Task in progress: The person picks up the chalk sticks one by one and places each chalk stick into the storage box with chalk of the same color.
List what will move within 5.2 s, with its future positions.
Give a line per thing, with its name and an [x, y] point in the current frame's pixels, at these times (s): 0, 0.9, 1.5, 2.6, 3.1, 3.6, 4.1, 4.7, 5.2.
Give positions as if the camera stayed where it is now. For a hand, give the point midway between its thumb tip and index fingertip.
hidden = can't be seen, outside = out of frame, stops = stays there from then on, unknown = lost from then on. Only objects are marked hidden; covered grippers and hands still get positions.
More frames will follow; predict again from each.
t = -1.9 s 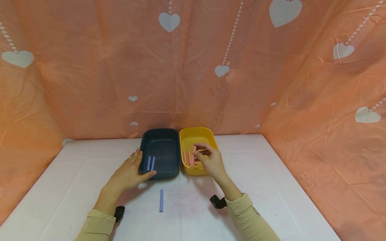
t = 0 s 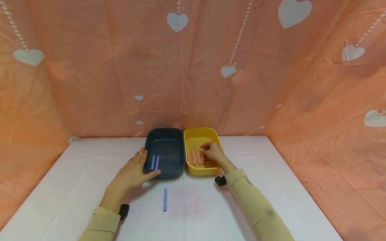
right hand: [199, 151] [199, 153] [199, 151] [194, 159] [184, 173] [173, 185] [167, 191] [163, 196] [161, 196]

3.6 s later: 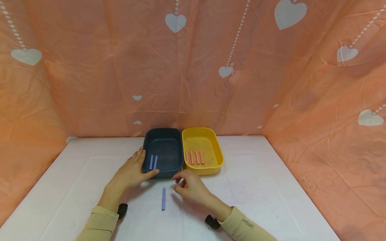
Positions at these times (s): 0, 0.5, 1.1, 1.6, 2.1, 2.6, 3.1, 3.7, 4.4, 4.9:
blue chalk stick: [163, 199] [163, 199] [163, 199] [162, 199] [160, 199] [160, 200] [159, 201] [159, 192] [163, 171] [163, 161]
right hand: [171, 184] [165, 191] [161, 196] [159, 196] [157, 194] [155, 194] [153, 195] [155, 186] [159, 165] [159, 155]

